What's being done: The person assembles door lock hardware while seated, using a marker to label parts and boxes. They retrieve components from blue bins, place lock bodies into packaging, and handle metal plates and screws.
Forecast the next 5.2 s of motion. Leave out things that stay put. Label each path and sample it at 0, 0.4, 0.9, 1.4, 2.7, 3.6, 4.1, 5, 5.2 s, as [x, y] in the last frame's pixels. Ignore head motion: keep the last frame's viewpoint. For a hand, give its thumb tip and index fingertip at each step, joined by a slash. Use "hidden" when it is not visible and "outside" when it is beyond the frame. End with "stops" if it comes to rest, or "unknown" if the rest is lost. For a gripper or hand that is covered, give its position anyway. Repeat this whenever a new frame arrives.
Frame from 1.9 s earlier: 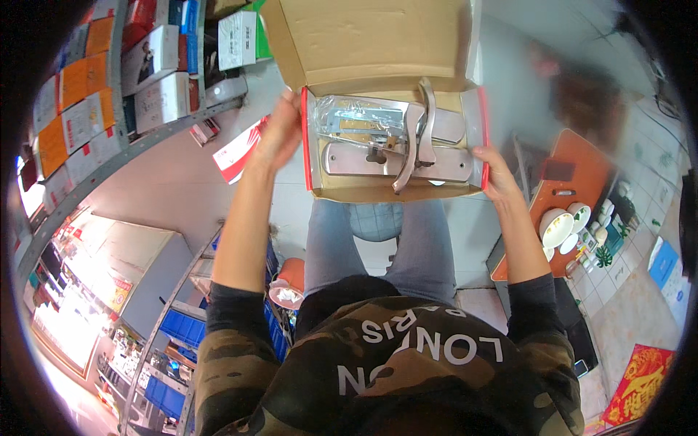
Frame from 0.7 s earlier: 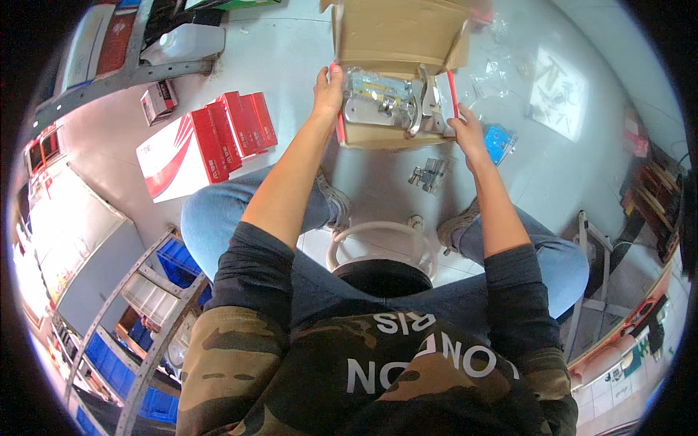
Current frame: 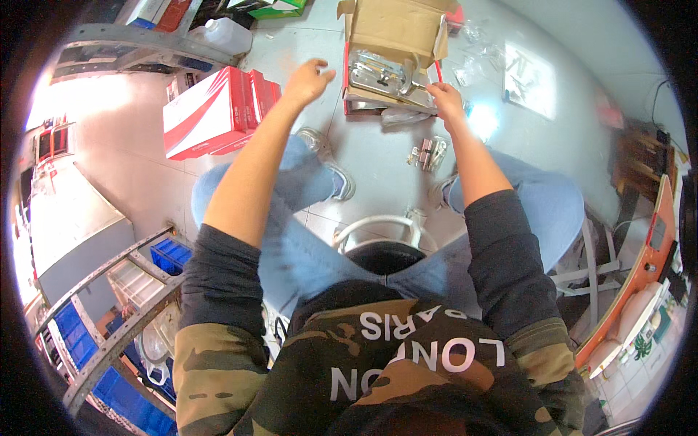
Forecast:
open cardboard box with red edges: [393, 68] [392, 58] [405, 92] [419, 87] [384, 101] [374, 74] [366, 80] stops
lock body in clear plastic bag: [374, 72] [374, 75] [389, 112] [410, 108] [366, 109] [362, 102] [362, 102] [369, 123] [362, 130]
silver door handle plate with keyhole: [390, 92] [389, 95] [403, 131] [423, 131] [384, 129] [379, 123] [379, 123] [375, 133] [377, 133]
silver door handle plate with rows of holes: [397, 73] [396, 64] [412, 98] [423, 96] [393, 96] [371, 83] stops
left hand: [335, 70]/[324, 63] [348, 87]/[343, 87] [367, 126]/[355, 114] [388, 122]/[372, 105] [347, 130]/[341, 120] [336, 50]/[331, 37] [336, 104]/[328, 102] [357, 124]/[366, 108] [346, 137]/[357, 116]
right hand: [427, 85]/[432, 85] [437, 91]/[443, 91] [453, 128]/[456, 122] [468, 127]/[461, 129] [417, 120]/[422, 117] [421, 71]/[434, 67] [430, 82]/[435, 84] [384, 123]/[396, 129] [391, 125]/[394, 136]

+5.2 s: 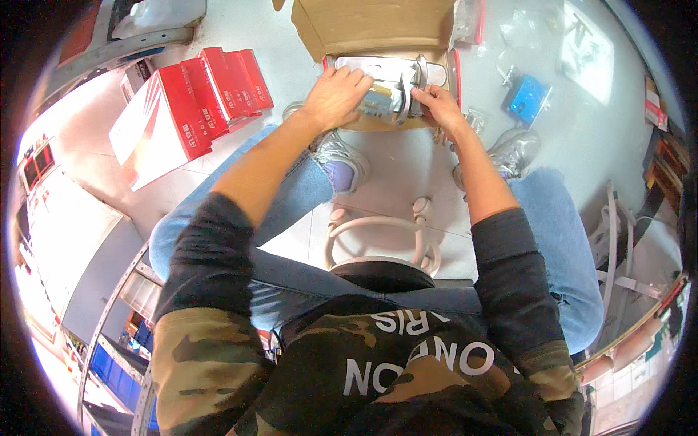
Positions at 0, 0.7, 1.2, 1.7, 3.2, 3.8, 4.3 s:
lock body in clear plastic bag: [373, 100] [393, 150] [403, 156] [403, 138] [329, 312] [147, 256] [141, 236]
silver door handle plate with keyhole: [393, 102] [392, 109] [388, 111] [391, 103] [544, 322] [183, 58] [139, 159]
silver door handle plate with rows of holes: [390, 70] [390, 70] [390, 70] [372, 66] outside [366, 80] [373, 167]
left hand: [351, 111]/[364, 83] [409, 116]/[395, 102] [407, 132]/[401, 116] [416, 94]/[395, 97] [407, 305]/[434, 256] [146, 122]/[154, 201] [121, 136]/[140, 213]
right hand: [412, 90]/[415, 100] [416, 121]/[415, 114] [416, 94]/[420, 102] [420, 61]/[409, 74] [596, 182]/[539, 136] [412, 80]/[422, 69] [442, 121]/[437, 118]

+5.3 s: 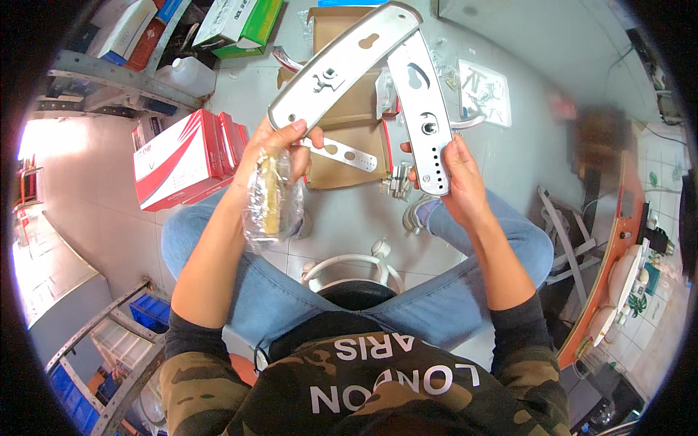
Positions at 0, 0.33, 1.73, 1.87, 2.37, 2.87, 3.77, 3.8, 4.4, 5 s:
lock body in clear plastic bag: [270, 198] [287, 197] [372, 245] [367, 242] [357, 244] [359, 244] stops
silver door handle plate with keyhole: [342, 63] [331, 66] [369, 128] [363, 124] [371, 119] stops
silver door handle plate with rows of holes: [422, 109] [424, 98] [405, 118] [402, 117] [415, 109] [413, 109] [414, 109] [414, 109] [411, 110] [407, 115]
left hand: [304, 119]/[313, 107] [317, 125]/[324, 116] [392, 183]/[393, 180] [384, 185]/[387, 181] stops
right hand: [452, 136]/[425, 128] [449, 132]/[425, 122] [406, 161]/[413, 144] [405, 159]/[411, 143] [422, 144]/[421, 135] [440, 137]/[418, 136] [443, 137]/[421, 133] [442, 137]/[421, 133] [424, 142]/[416, 137] [420, 147]/[415, 141]

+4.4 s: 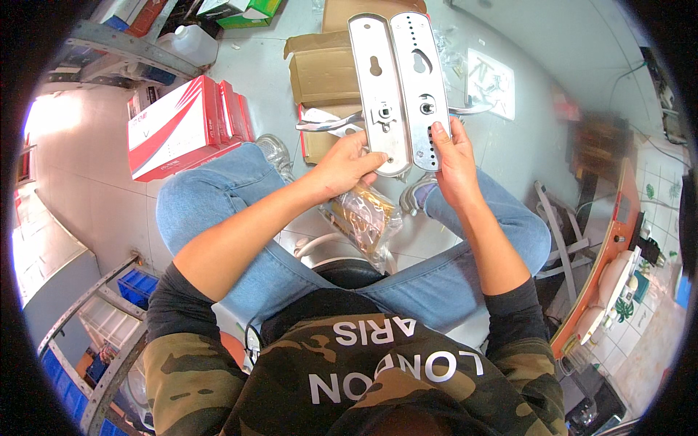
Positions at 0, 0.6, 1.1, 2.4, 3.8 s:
lock body in clear plastic bag: [365, 219] [365, 219] [363, 219] [350, 198] [308, 181]
silver door handle plate with keyhole: [381, 94] [378, 99] [378, 102] [353, 146] [323, 99]
silver door handle plate with rows of holes: [423, 88] [418, 93] [416, 96] [391, 146] [361, 133]
left hand: [387, 157]/[391, 151] [386, 161]/[390, 154] [387, 160]/[388, 154] [348, 169]/[345, 171] [307, 129]/[313, 124]
right hand: [435, 121]/[426, 116] [430, 126]/[424, 120] [428, 126]/[423, 123] [398, 161]/[400, 159] [363, 144]/[345, 147]

